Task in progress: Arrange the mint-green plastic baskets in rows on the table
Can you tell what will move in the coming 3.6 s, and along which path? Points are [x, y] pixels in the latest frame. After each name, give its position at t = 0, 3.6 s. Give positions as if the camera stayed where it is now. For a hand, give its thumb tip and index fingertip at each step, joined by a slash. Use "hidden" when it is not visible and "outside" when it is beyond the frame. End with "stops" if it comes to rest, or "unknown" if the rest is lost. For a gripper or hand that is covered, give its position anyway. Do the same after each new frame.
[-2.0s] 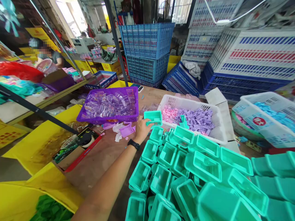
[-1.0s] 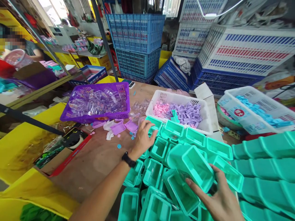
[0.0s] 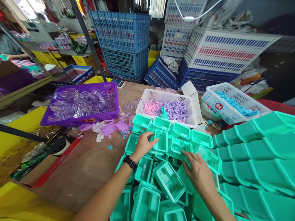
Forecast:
mint-green plastic basket: [181, 147] [201, 164]
left hand: [157, 139]/[155, 134] [122, 143]/[123, 150]
right hand: [183, 158]/[179, 152] [157, 164]/[154, 164]

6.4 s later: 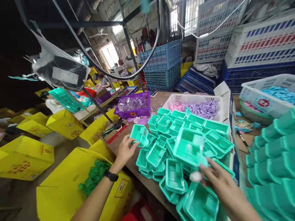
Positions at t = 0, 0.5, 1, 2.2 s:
mint-green plastic basket: [139, 134] [144, 132] hidden [146, 133]
mint-green plastic basket: [190, 147] [156, 134] [158, 129] [160, 136]
left hand: [139, 142]/[137, 144] [146, 133]/[145, 136] [150, 128]/[148, 131] [155, 145]/[152, 147]
right hand: [189, 154]/[189, 153] [161, 142]/[160, 141] [175, 152]/[174, 150] [170, 149]/[168, 152]

